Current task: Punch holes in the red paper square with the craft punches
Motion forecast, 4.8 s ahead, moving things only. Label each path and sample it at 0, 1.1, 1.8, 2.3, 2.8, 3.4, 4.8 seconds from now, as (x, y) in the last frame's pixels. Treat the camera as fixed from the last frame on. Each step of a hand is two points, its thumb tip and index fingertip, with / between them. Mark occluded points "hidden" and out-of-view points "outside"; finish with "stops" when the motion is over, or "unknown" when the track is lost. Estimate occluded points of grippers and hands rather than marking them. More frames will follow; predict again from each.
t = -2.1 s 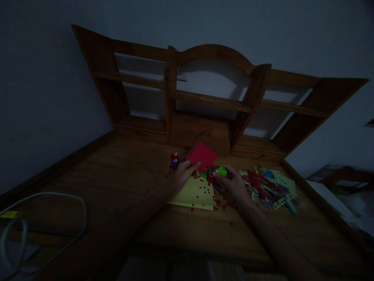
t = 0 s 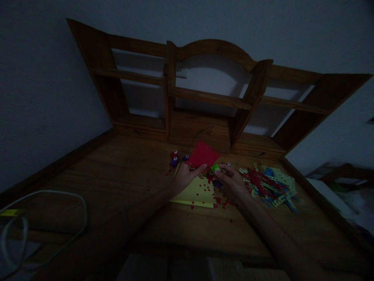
red paper square: (204, 157) (204, 161) (207, 163) (206, 164) (205, 167) (206, 161) (205, 163)
green craft punch: (215, 169) (214, 170) (213, 176) (214, 178) (214, 179) (215, 173) (215, 174)
left hand: (206, 165)/(206, 161) (206, 168)/(206, 171) (208, 172)/(210, 169) (211, 173)/(213, 170) (210, 169)/(213, 171) (208, 169)/(210, 167) (208, 173)/(211, 167)
right hand: (216, 172)/(216, 168) (215, 173)/(215, 169) (215, 175)/(214, 176) (215, 175)/(216, 176) (215, 176)/(215, 177) (217, 170)/(216, 174) (217, 172)/(216, 177)

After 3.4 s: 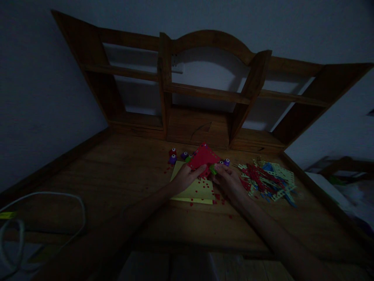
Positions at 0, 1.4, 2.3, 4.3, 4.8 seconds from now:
red paper square: (204, 158) (203, 160) (203, 160) (195, 153) (195, 153)
green craft punch: (213, 169) (213, 171) (212, 171) (203, 182) (200, 193)
left hand: (206, 166)/(209, 164) (207, 170)/(209, 164) (207, 169)/(209, 164) (194, 153)/(196, 152) (195, 153)/(196, 151)
right hand: (215, 167)/(214, 170) (215, 169)/(215, 174) (214, 169)/(214, 173) (200, 191)/(199, 180) (201, 187)/(198, 185)

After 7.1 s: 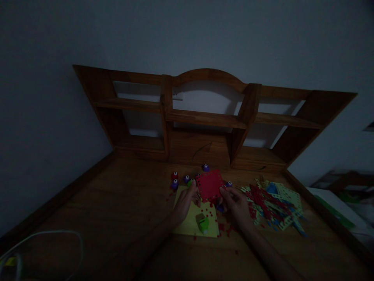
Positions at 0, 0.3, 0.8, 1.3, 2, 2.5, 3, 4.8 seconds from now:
red paper square: (210, 185) (209, 186) (209, 186) (210, 185) (209, 185) (209, 185) (207, 183) (201, 177)
purple craft punch: (229, 185) (229, 185) (229, 185) (229, 185) (229, 185) (229, 185) hidden (222, 191)
left hand: (194, 182)/(203, 199) (193, 182)/(201, 200) (191, 181)/(203, 197) (191, 181)/(203, 199) (190, 180)/(203, 195) (191, 182)/(200, 199) (205, 192)/(204, 198) (198, 187)/(200, 194)

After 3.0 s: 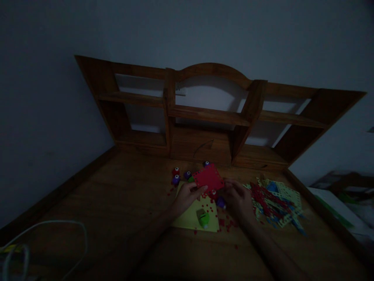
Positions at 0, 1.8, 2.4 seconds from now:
red paper square: (209, 179) (203, 173) (201, 171)
left hand: (207, 187)/(206, 193) (199, 183)/(201, 189) (201, 181)/(200, 190)

